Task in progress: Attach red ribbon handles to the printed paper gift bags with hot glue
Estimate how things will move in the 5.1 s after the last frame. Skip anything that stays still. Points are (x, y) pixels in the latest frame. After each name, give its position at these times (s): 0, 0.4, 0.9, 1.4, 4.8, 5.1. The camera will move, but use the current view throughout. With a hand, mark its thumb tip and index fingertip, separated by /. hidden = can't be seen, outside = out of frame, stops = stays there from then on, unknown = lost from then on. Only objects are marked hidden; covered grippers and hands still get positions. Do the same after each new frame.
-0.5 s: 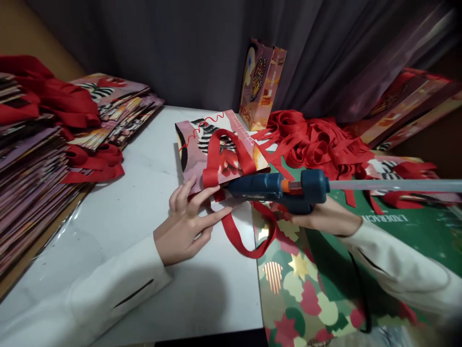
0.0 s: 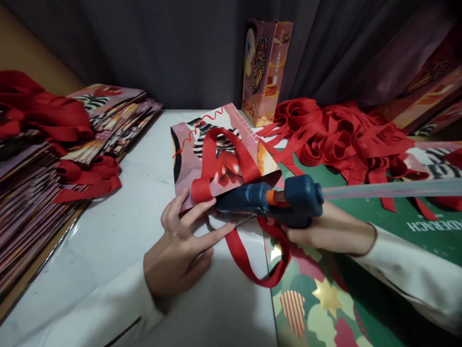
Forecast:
blue hot glue gun: (287, 199) (274, 200) (261, 201) (274, 198) hidden (276, 200)
pink printed gift bag with red handles: (222, 159) (220, 155) (221, 156) (222, 157) (210, 161) (216, 156)
left hand: (210, 245)/(233, 227) (209, 246)/(231, 228) (205, 246)/(233, 228) (204, 246)/(234, 227) (211, 255)/(234, 231) (205, 253)/(234, 231)

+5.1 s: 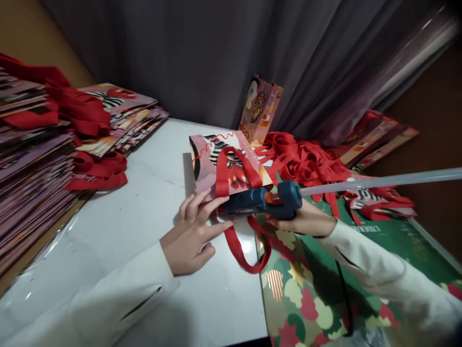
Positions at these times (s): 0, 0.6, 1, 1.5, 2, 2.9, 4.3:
blue hot glue gun: (269, 201) (294, 198) (286, 198) (280, 201) (257, 202) (273, 200) (300, 194)
right hand: (274, 223)/(263, 205) (301, 212)/(290, 203) (291, 206)/(293, 205) (283, 222)/(275, 208) (262, 221)/(256, 204) (279, 219)/(275, 210) (298, 213)/(299, 197)

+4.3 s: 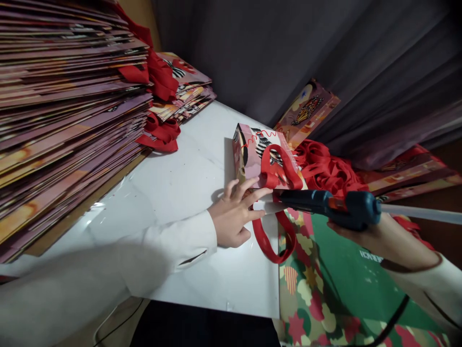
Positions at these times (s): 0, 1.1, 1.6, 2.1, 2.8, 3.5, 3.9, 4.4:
blue hot glue gun: (335, 205) hidden hidden (347, 212) (317, 204) (371, 237) (348, 242) (341, 233)
pink printed gift bag with red handles: (266, 162) (262, 163) (258, 162) (260, 160) (264, 161) (266, 161) (271, 162) (279, 163)
left hand: (245, 229)/(266, 215) (252, 231)/(266, 217) (253, 232)/(265, 218) (250, 229)/(266, 216) (248, 226)/(266, 214) (247, 221)/(268, 214) (250, 212)/(269, 207) (261, 202)/(265, 199)

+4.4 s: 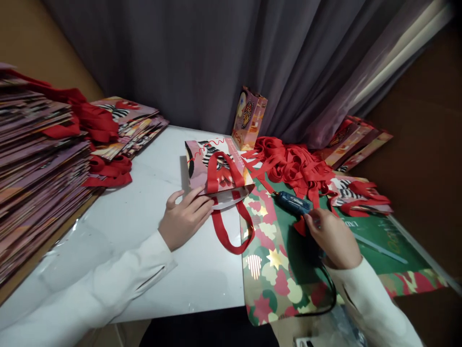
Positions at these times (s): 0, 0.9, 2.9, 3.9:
left hand: (211, 207)/(214, 204) (201, 206)/(213, 200) (222, 208)/(223, 203) (224, 205)/(223, 196)
right hand: (306, 217)/(310, 222) (242, 207)/(238, 205) (219, 197)/(218, 196) (403, 252)/(364, 234)

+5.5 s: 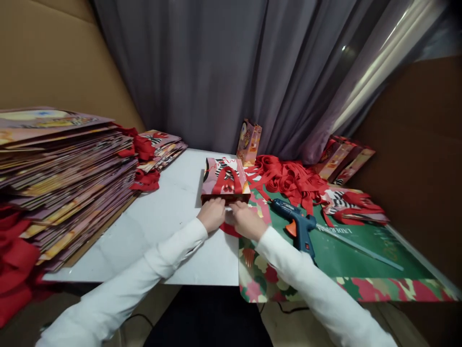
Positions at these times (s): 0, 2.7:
right hand: (237, 219)/(228, 211) (216, 183)/(220, 177)

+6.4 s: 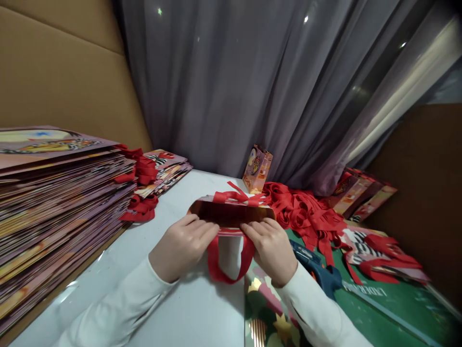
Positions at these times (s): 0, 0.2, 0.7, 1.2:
pink printed gift bag with red handles: (231, 212) (227, 217) (227, 222) (230, 224)
left hand: (211, 230)/(220, 228) (220, 243)/(230, 236) (206, 239)/(216, 240) (200, 243)/(214, 242)
right hand: (247, 233)/(239, 227) (235, 241)/(232, 241) (249, 239)/(244, 242) (262, 241)/(251, 241)

